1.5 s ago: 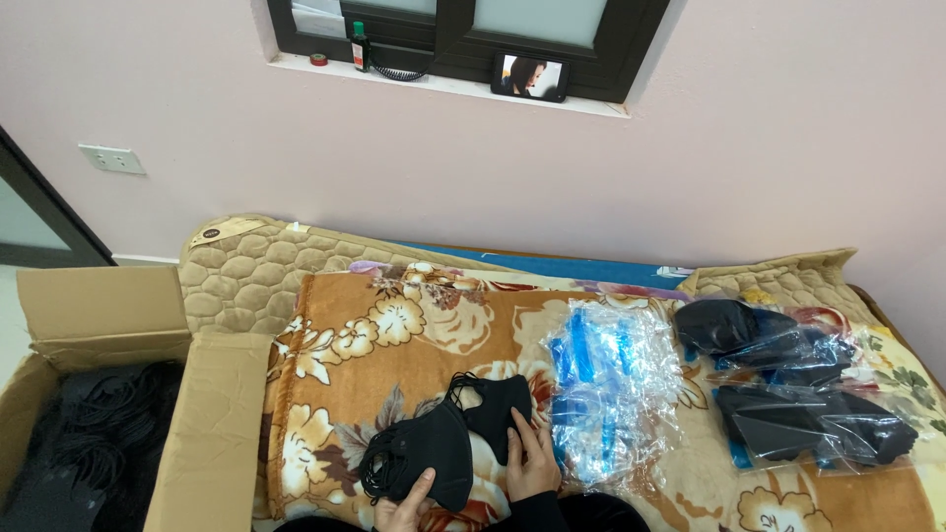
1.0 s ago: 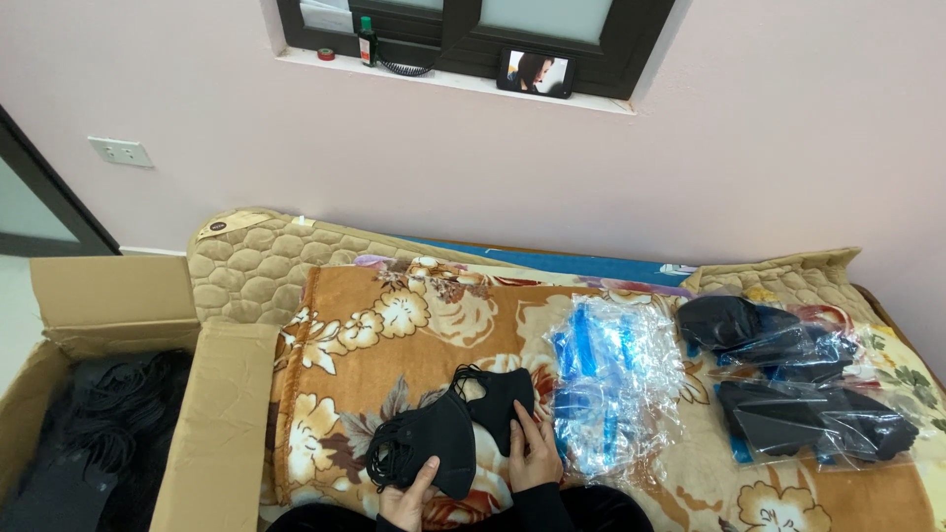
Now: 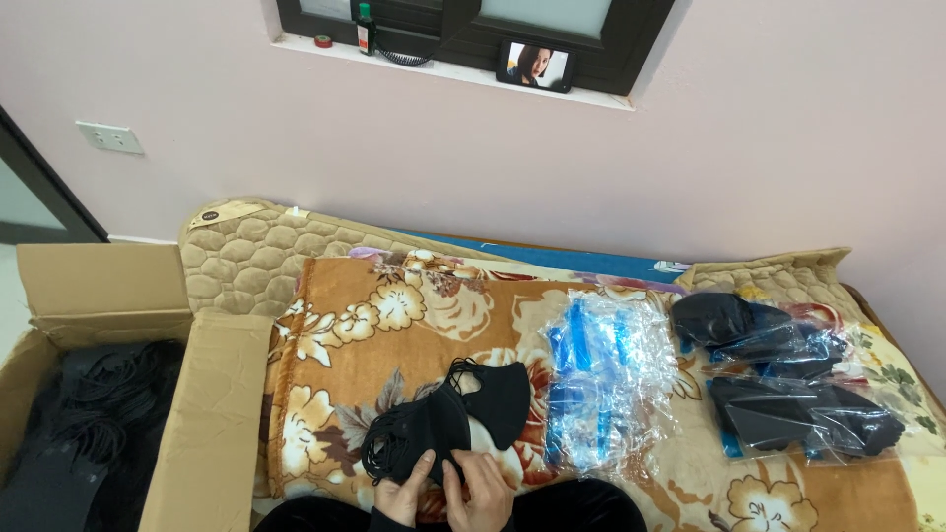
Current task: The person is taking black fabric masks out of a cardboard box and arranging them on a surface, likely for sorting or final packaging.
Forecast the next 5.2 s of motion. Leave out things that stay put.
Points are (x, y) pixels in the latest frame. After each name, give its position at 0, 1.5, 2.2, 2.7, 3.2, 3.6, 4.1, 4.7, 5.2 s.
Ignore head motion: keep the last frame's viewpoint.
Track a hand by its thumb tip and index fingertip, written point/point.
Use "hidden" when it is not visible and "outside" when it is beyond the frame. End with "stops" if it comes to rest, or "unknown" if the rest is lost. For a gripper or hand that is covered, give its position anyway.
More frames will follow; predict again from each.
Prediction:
black fabric mask: (429, 429) (496, 400) stops
right hand: (448, 469)/(452, 458) (513, 427)/(529, 407) (512, 427)/(522, 407) (513, 429)/(522, 410) (482, 446)/(479, 428) (453, 462)/(467, 429) (454, 464)/(466, 434) (455, 464)/(461, 451) (474, 452)/(476, 443)

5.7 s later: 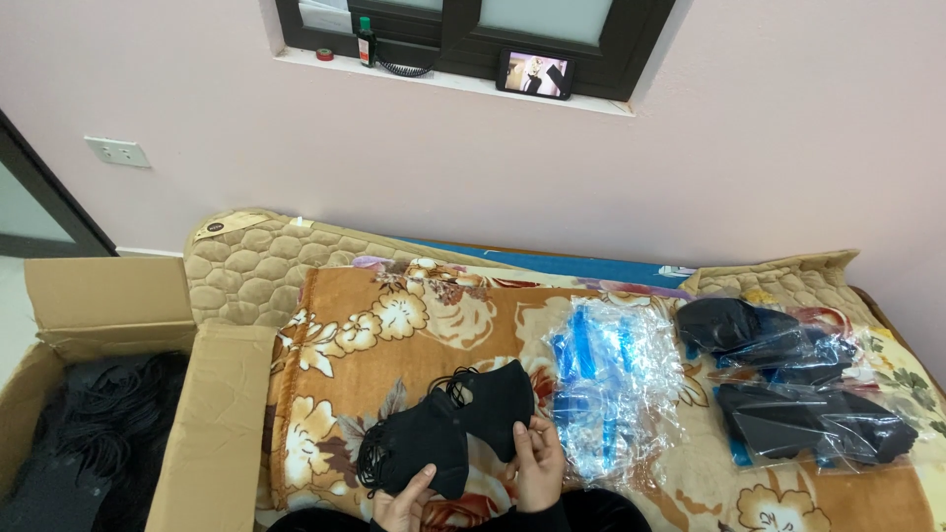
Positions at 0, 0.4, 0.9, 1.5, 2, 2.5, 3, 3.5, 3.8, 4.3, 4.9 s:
black fabric mask: hidden hidden hidden hidden hidden hidden (429, 435) (429, 434) (429, 435) (499, 403) (497, 406)
right hand: (521, 428)/(524, 423) (524, 431)/(526, 428) (519, 433)/(540, 416) (472, 443)/(479, 405) (483, 440)/(486, 405) (453, 460)/(464, 436) (445, 473)/(457, 459) (465, 464)/(464, 450) (475, 483)/(464, 458) (523, 424)/(523, 415) (515, 433)/(526, 414)

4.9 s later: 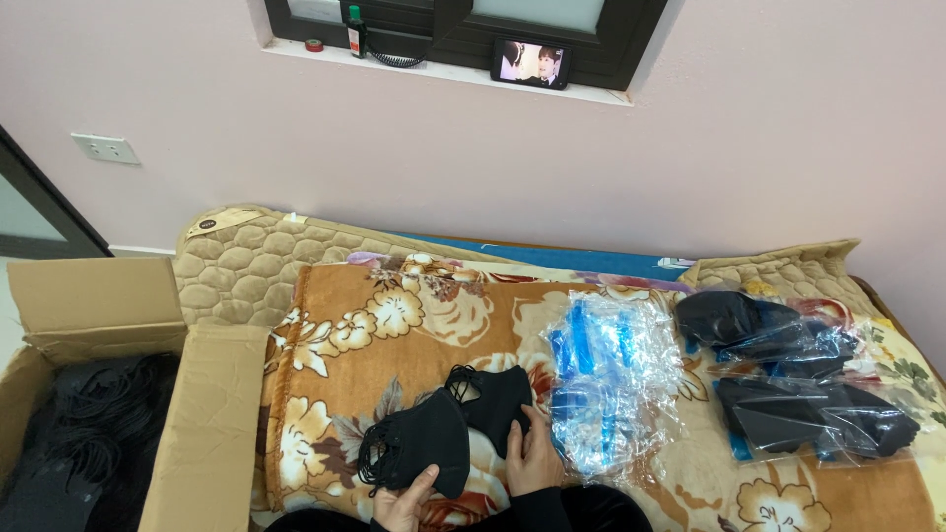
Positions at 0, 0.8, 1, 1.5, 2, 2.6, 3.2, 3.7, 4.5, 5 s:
black fabric mask: hidden hidden hidden hidden hidden (431, 431) (431, 433) (499, 394) stops
right hand: (516, 428)/(527, 409) (515, 427)/(526, 409) (516, 426)/(527, 409) (490, 443)/(491, 424) (463, 457)/(471, 424) (452, 460)/(467, 448) (465, 456)/(467, 444) (522, 418)/(517, 411) (519, 423)/(534, 403) (518, 422)/(529, 403)

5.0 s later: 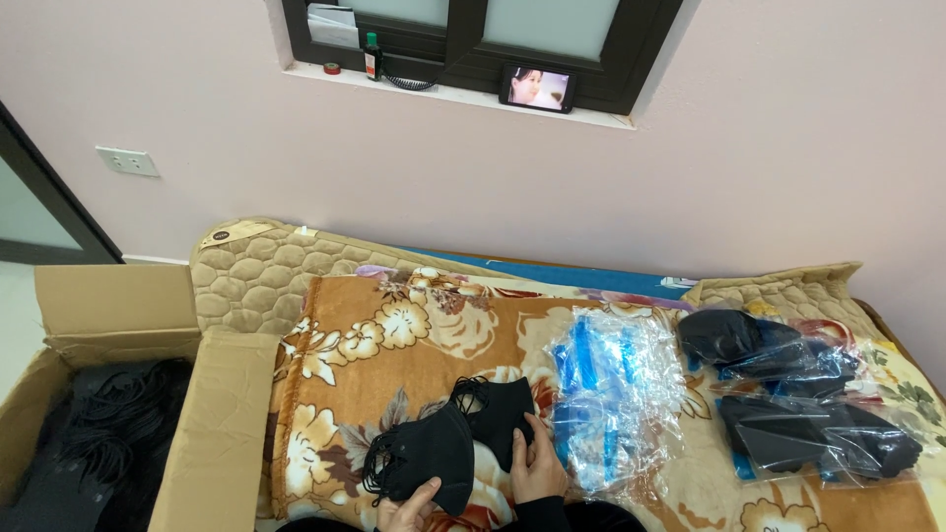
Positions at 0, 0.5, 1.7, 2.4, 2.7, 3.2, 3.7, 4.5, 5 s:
black fabric mask: hidden hidden (434, 444) (436, 440) (507, 406) (503, 412) (502, 413) (501, 414) (506, 407)
right hand: (519, 435)/(531, 417) (520, 436)/(531, 417) (464, 463)/(472, 440) (467, 482)/(464, 469) (526, 425)/(521, 424) (519, 429)/(536, 417) (516, 431)/(538, 409) (516, 430)/(529, 413) (480, 452)/(485, 430)

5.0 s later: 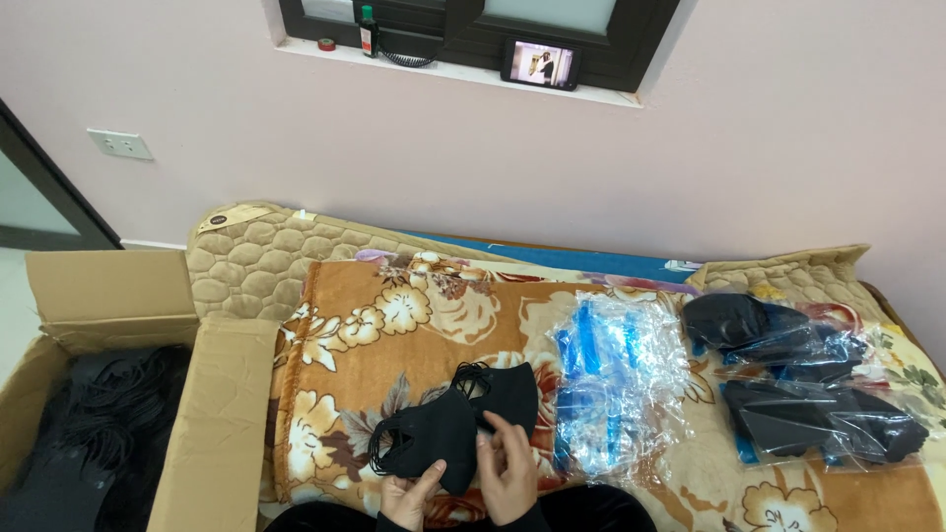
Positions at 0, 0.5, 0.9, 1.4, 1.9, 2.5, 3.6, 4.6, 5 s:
black fabric mask: hidden hidden (435, 433) (437, 430) (508, 392) (502, 397) (501, 400) (506, 394) (506, 394)
right hand: (481, 440)/(486, 418) (459, 453)/(476, 426) (461, 456)/(473, 435) (466, 454)/(473, 447) (531, 416)/(527, 415) (522, 417)/(541, 400) (519, 420)/(533, 403) (462, 448)/(472, 440) (454, 461)/(456, 445)

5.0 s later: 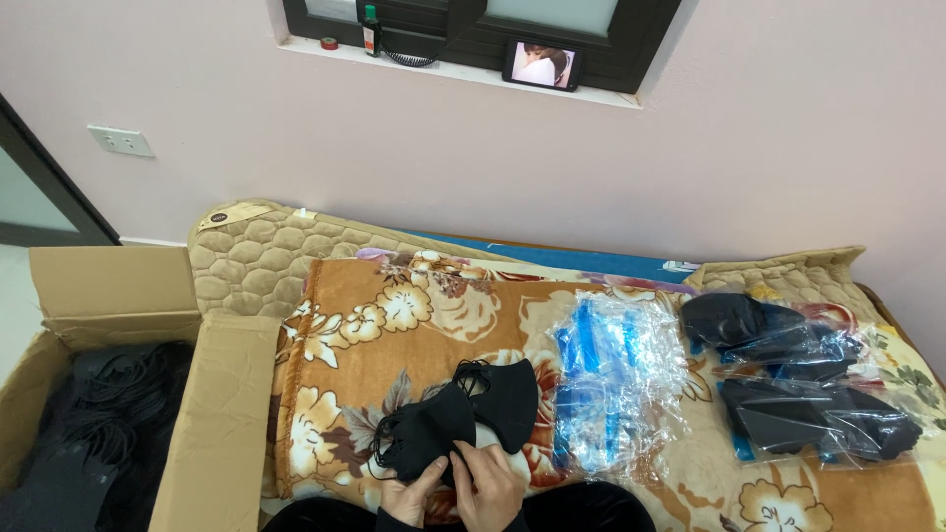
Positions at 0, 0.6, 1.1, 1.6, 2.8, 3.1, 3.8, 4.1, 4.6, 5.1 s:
black fabric mask: (436, 426) (507, 386) (505, 396) (504, 399) (503, 401) (503, 401) (508, 395) (508, 395) (508, 395) hidden
black fabric mask: hidden hidden hidden hidden hidden hidden (439, 428) (439, 428) (447, 424) (508, 400)
left hand: (439, 464)/(437, 455) (436, 463)/(430, 453) (438, 466)/(432, 466) (439, 467)/(431, 468) (438, 467)/(433, 461) (439, 466)/(437, 462) (442, 463)/(426, 484) (442, 468)/(439, 463) stops
right hand: (455, 460)/(457, 444) (521, 413)/(520, 402) (519, 421)/(536, 392) (517, 420)/(547, 387) (515, 422)/(533, 392) (517, 423)/(534, 394) (461, 462)/(470, 447) (467, 460)/(472, 451) (488, 455)/(494, 442) (529, 420)/(536, 405)

